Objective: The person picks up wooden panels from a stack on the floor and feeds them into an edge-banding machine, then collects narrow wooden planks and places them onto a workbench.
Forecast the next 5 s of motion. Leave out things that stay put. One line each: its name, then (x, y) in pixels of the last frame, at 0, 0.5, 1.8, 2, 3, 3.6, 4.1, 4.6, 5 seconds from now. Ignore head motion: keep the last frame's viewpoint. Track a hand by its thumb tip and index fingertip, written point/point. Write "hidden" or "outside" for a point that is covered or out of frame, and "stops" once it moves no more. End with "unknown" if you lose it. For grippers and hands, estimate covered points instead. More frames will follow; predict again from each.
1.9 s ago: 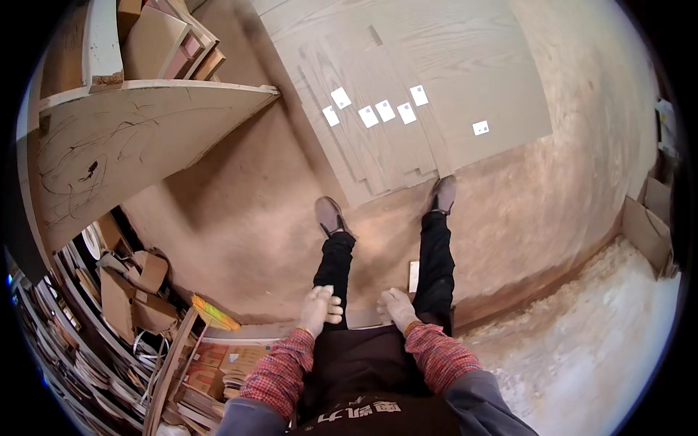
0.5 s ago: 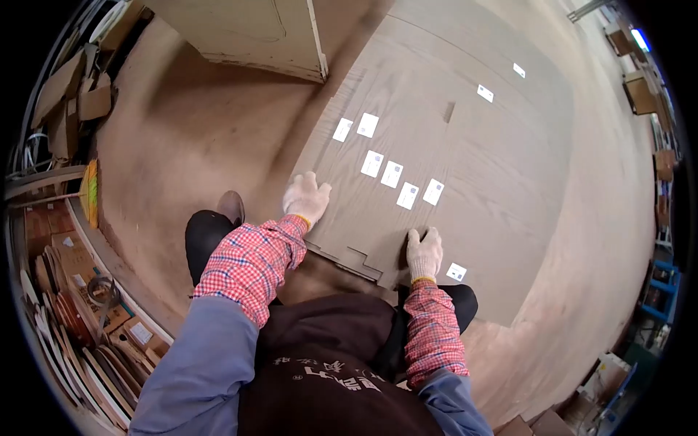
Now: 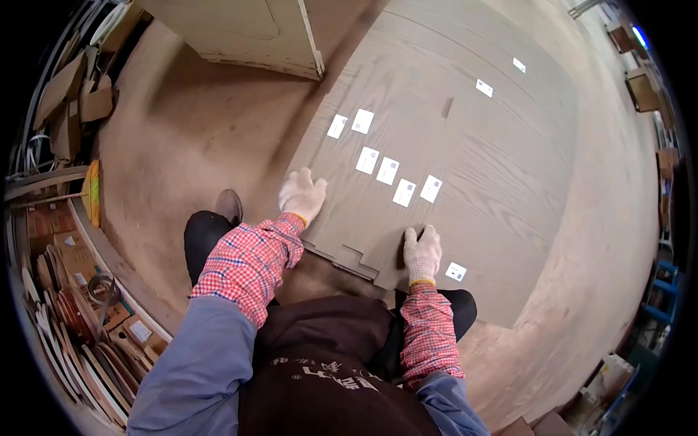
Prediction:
left hand: (321, 181)/(307, 180) (340, 182)/(334, 165) (361, 208)/(377, 185) (371, 219)/(391, 202) stops

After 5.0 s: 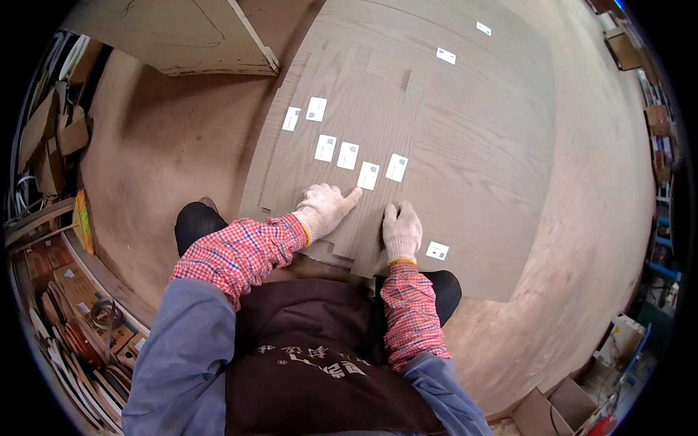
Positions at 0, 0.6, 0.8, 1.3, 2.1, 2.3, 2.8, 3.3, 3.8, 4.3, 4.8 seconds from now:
short narrow wooden strip: (287, 130) (287, 130) (287, 130) (287, 130) (287, 130) (287, 130) (275, 122) (298, 145) (305, 157) (286, 160) (304, 159)
bundle of long wooden planks: (317, 137) (317, 137) (317, 137) (317, 137) (317, 137) (317, 137) (317, 137) (321, 135) (324, 150) (324, 153) (319, 161)
bundle of medium wooden planks: (390, 171) (390, 171) (390, 171) (390, 171) (390, 171) (390, 171) (391, 169) (363, 176) (362, 184) (374, 173) (365, 184)
left hand: (334, 209)/(353, 189) (364, 199)/(366, 193) (369, 201)/(371, 194) (368, 205)/(381, 179) (314, 147)/(304, 133) (296, 151)/(278, 143) (277, 137)/(270, 148) (301, 172)/(281, 165) (305, 179)/(286, 178) (299, 183)/(289, 192) (312, 182)/(301, 175)
right hand: (391, 206)/(398, 210) (394, 206)/(397, 210) (394, 206)/(397, 211) (393, 206)/(397, 211) (392, 205)/(395, 209) (386, 208)/(395, 210) (385, 195)/(388, 211) (343, 213)/(372, 206) (344, 218)/(378, 210) (356, 202)/(384, 182) (350, 204)/(381, 187)

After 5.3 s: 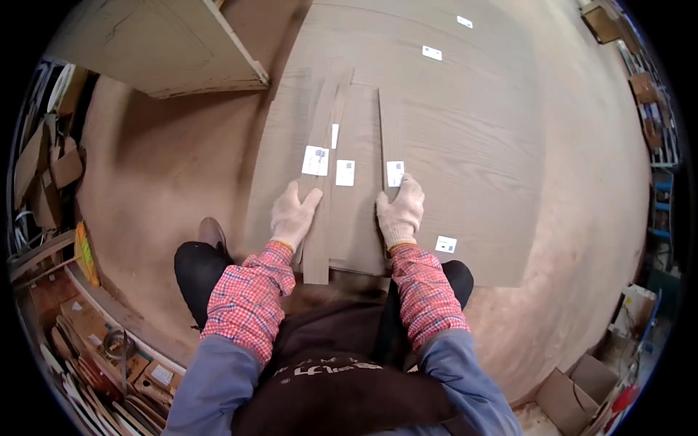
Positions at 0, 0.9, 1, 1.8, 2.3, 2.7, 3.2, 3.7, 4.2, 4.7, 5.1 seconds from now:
short narrow wooden strip: (310, 170) (317, 242) (319, 243) hidden hidden hidden hidden hidden hidden hidden hidden
bundle of long wooden planks: (325, 169) (330, 237) (332, 240) hidden hidden hidden hidden hidden hidden hidden hidden
bundle of medium wooden planks: (396, 180) (356, 257) (356, 258) (632, 360) hidden hidden hidden hidden hidden hidden hidden
left hand: (317, 192)/(302, 186) (328, 267)/(310, 267) (332, 270)/(323, 259) unknown
right hand: (381, 194)/(406, 176) (347, 267)/(366, 276) (343, 268)/(351, 275) unknown

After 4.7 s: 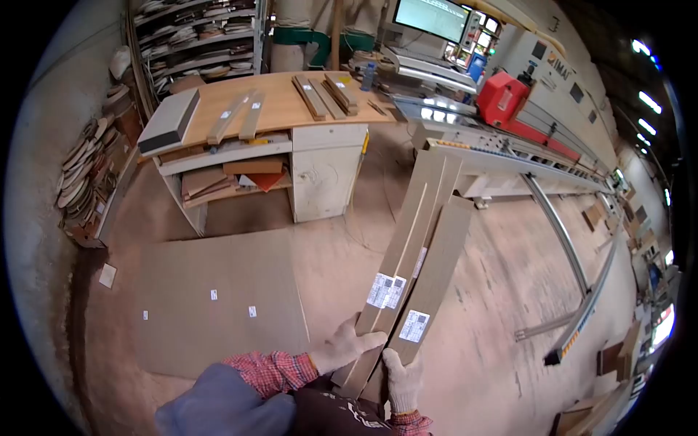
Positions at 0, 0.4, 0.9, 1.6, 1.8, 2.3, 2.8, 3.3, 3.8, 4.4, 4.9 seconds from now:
short narrow wooden strip: (385, 279) (350, 199) (309, 136) (293, 102) (290, 104) (288, 102) (278, 117) (284, 111) (298, 105) stops
bundle of long wooden planks: (407, 270) (375, 174) (339, 109) (311, 83) (310, 85) (311, 85) (316, 88) stops
bundle of medium wooden planks: (428, 296) (392, 206) (388, 134) (348, 96) (347, 96) (347, 94) (347, 96) (345, 95) (358, 88) stops
left hand: (384, 338)/(383, 318) (376, 220)/(372, 219) (341, 132)/(339, 142) (312, 89)/(310, 97) (308, 91)/(308, 98) (307, 90)/(302, 101) (293, 105)/(285, 113) (293, 102)/(285, 110) (305, 181)/(294, 179) (317, 271)/(311, 281) (325, 357)/(332, 366)
right hand: (388, 351)/(399, 340) (385, 241)/(387, 236) (395, 139)/(391, 144) (352, 85)/(353, 98) (351, 84)/(355, 95) (348, 82)/(353, 94) (346, 86)/(352, 93) (342, 84)/(350, 92) (367, 78)/(367, 81) (354, 115)/(350, 111) (327, 261)/(326, 253)

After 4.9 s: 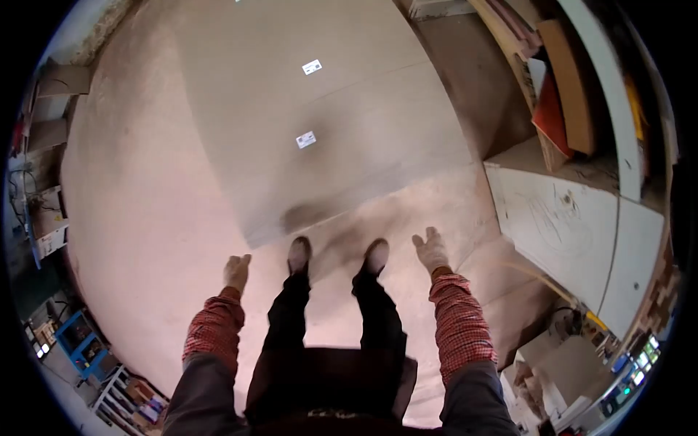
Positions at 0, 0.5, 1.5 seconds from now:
large wooden panel: (335, 142) (328, 151) (383, 431)
left hand: (249, 255)/(243, 262) (235, 210)/(236, 214) (114, 180)/(130, 170)
right hand: (413, 236)/(430, 228) (449, 154)/(466, 153) (453, 434)/(441, 422)

